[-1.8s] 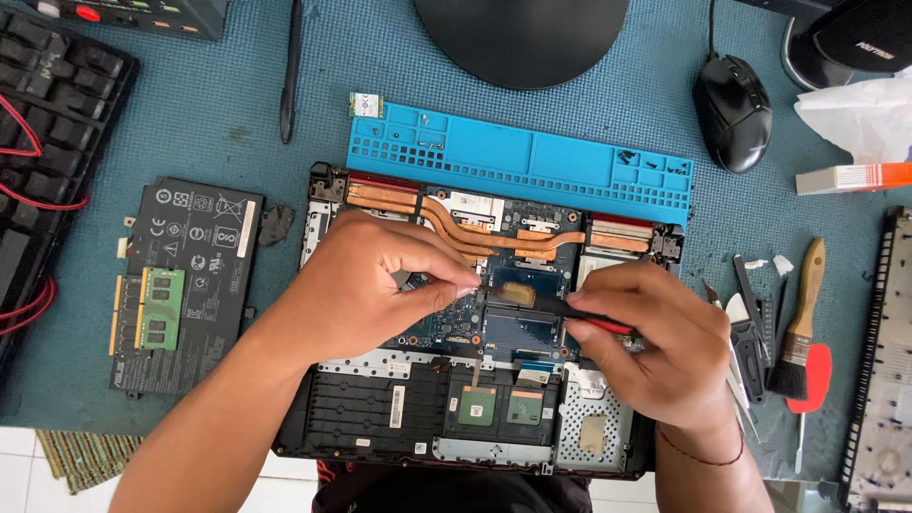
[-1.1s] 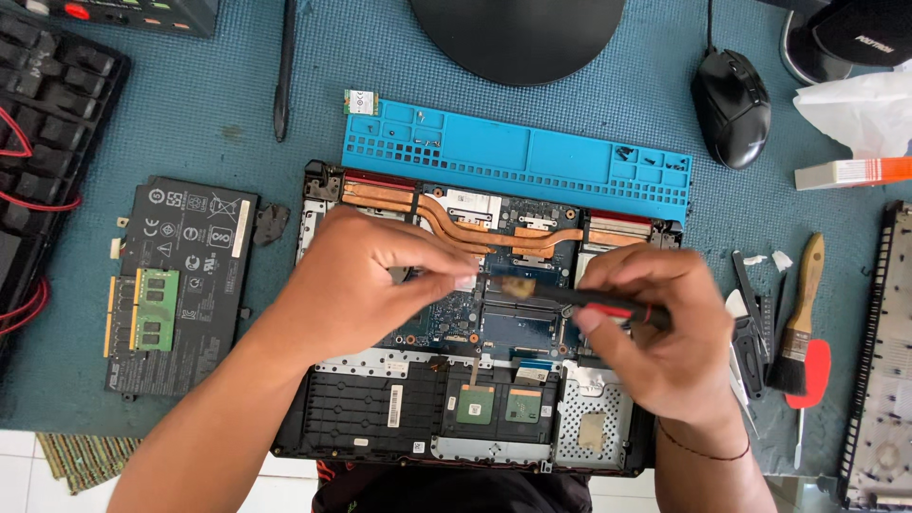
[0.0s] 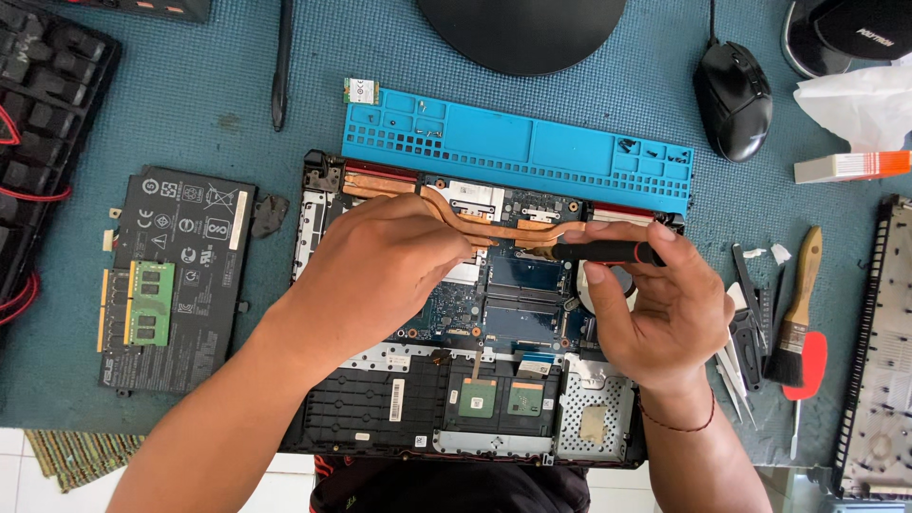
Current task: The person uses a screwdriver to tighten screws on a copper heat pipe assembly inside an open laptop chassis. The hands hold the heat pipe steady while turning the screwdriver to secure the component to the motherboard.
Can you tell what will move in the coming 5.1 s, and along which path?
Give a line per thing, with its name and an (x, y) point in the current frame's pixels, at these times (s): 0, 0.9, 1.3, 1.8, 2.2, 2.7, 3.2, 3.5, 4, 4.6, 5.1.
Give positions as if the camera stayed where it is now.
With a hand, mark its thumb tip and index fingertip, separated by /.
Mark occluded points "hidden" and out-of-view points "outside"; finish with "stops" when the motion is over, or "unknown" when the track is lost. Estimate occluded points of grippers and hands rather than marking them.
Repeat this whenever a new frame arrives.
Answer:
black and red screwdriver: (596, 251) (581, 257) (567, 256) (559, 255) (563, 250) (566, 262) (557, 260) (551, 262) (560, 262) (555, 266) (571, 252)
left hand: (452, 250)/(450, 267) (445, 264)/(472, 266) (444, 266)/(469, 268) (446, 272)/(470, 271) (445, 266)/(466, 274) (467, 293)/(502, 280) (466, 286)/(504, 273) (465, 281)/(482, 284) (465, 278)/(491, 276) (467, 275)/(486, 279) (470, 273)/(509, 253)
right hand: (599, 266)/(660, 230) (584, 265)/(629, 231) (567, 266)/(594, 235) (552, 263)/(586, 236) (538, 251)/(561, 212) (525, 246)/(579, 255) (544, 264)/(535, 235) (531, 268)/(546, 247) (557, 262)/(549, 246) (551, 273)/(537, 246) (532, 245)/(573, 247)

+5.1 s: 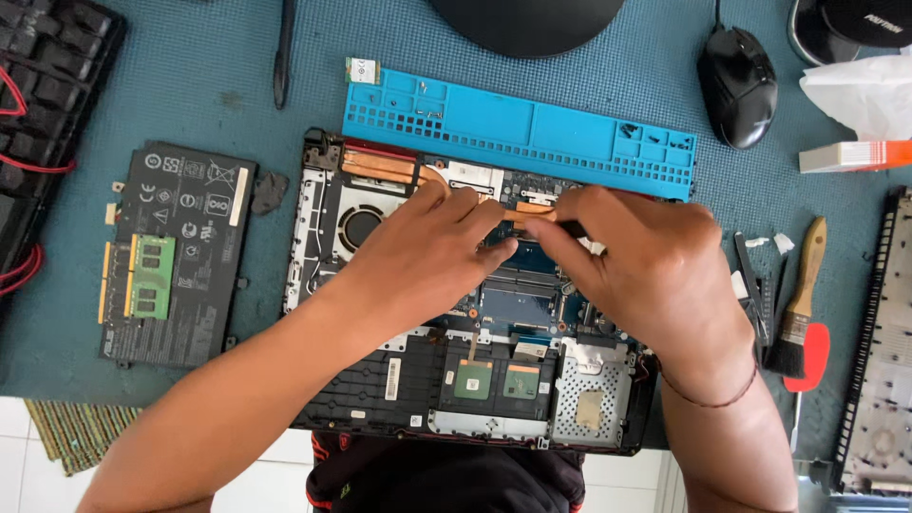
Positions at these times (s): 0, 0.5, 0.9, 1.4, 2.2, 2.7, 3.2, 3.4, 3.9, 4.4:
black and red screwdriver: (569, 228) (572, 233) (570, 236) (569, 233) (579, 234) (655, 219) (642, 221) (645, 220) (644, 215) (608, 218)
left hand: (470, 255)/(509, 235) (471, 255)/(510, 237) (465, 255)/(509, 236) (462, 251)/(504, 233) (469, 245)/(506, 224) (494, 216)/(496, 206) (494, 225)/(497, 207) (495, 224)/(498, 209) (499, 226)/(502, 213) (494, 220)/(505, 223)
right hand: (530, 221)/(571, 222) (566, 237)/(553, 210) (538, 213)/(585, 248) (557, 222)/(566, 234) (543, 233)/(590, 241) (652, 190)/(682, 197) (626, 198)/(658, 199) (637, 196)/(664, 198) (629, 188)/(668, 201) (576, 238)/(614, 189)

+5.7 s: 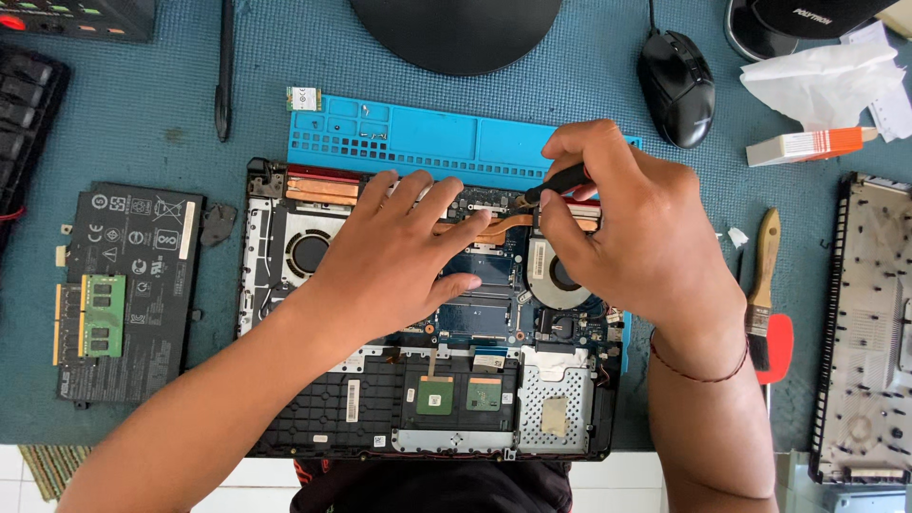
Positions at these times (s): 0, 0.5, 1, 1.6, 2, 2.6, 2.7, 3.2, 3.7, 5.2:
black and red screwdriver: (561, 181) (546, 188) (546, 189) (545, 185) (545, 188) (544, 187) (543, 184) (546, 182) (543, 181) (565, 167)
right hand: (552, 190)/(555, 157) (541, 197)/(536, 163) (509, 193)/(538, 154) (517, 189)/(538, 162) (542, 200)/(536, 157) (536, 198)/(527, 151) (530, 195)/(534, 155) (537, 193)/(529, 130) (531, 195)/(526, 127) (545, 158)/(566, 123)

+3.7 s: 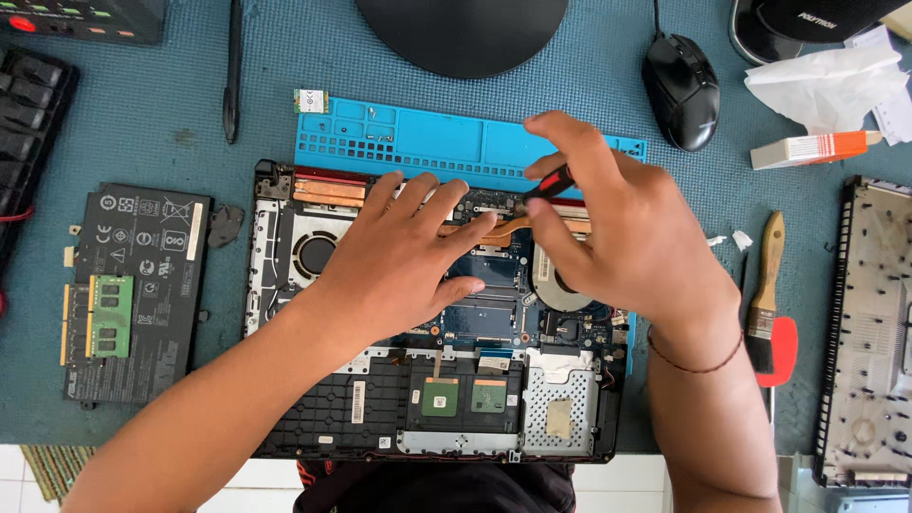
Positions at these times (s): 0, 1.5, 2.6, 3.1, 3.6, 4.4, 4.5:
black and red screwdriver: (551, 184) (573, 170) (522, 83) (561, 113) (601, 262) (583, 280) (581, 280)
left hand: (477, 285)/(486, 219) (477, 286)/(486, 218) (436, 215)/(400, 194) (432, 222)/(393, 183) (488, 306)/(493, 249) (470, 300)/(478, 281) (467, 298)/(475, 282)
right hand: (539, 198)/(535, 131) (553, 161)/(575, 126) (511, 77)/(536, 64) (556, 105)/(590, 92) (613, 257)/(637, 247) (600, 276)/(618, 267) (600, 276)/(619, 264)

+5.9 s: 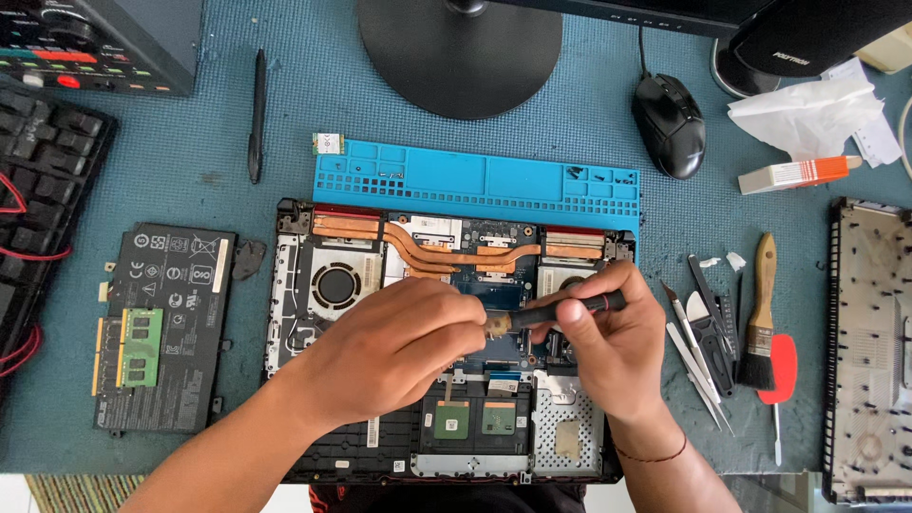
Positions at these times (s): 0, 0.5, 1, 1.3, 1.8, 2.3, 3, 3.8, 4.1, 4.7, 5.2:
black and red screwdriver: (553, 312) (549, 313) (546, 315) (546, 317) (574, 322) (573, 327) (548, 328) (647, 274) (649, 259) (522, 208) (512, 210)
left hand: (469, 337)/(473, 342) (471, 340)/(478, 336) (472, 334)/(472, 337) (472, 335)/(463, 348) (473, 347)/(464, 327) (472, 356)/(465, 336) (475, 367)/(462, 341) (478, 347)/(474, 278) (480, 362)/(493, 276) (478, 343)/(491, 274) (482, 343)/(490, 274)
right hand: (565, 309)/(579, 303) (553, 312)/(573, 306) (551, 312)/(568, 306) (552, 312)/(565, 308) (606, 324)/(619, 307) (594, 336)/(614, 315) (574, 316)/(558, 318) (655, 278)/(713, 249) (633, 261)/(695, 213) (524, 211)/(523, 162) (512, 214)/(505, 168)

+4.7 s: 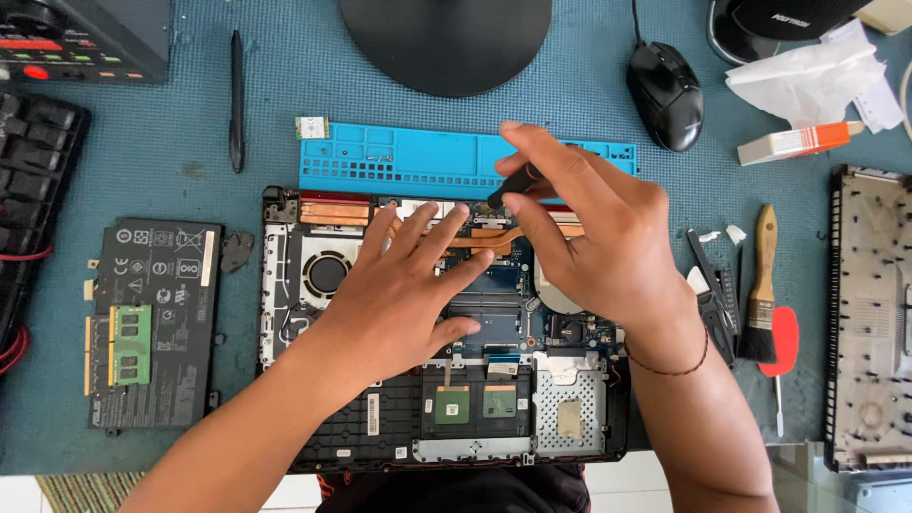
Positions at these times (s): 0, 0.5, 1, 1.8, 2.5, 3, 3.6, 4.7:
black and red screwdriver: (514, 185) (504, 188) (499, 198) (502, 190) (502, 194) (513, 198) (564, 190) (544, 232)
left hand: (475, 327)/(487, 256) (479, 327)/(485, 256) (479, 328)/(485, 255) (480, 330)/(483, 257) (479, 330)/(482, 255) (481, 325)/(481, 255) (483, 296)/(465, 244) (454, 276)/(461, 263)
right hand: (517, 189)/(514, 136) (504, 192)/(495, 143) (478, 206)/(485, 161) (505, 199)/(497, 130) (496, 201)/(496, 137) (471, 216)/(507, 174) (559, 167)/(609, 144) (534, 240)/(578, 211)

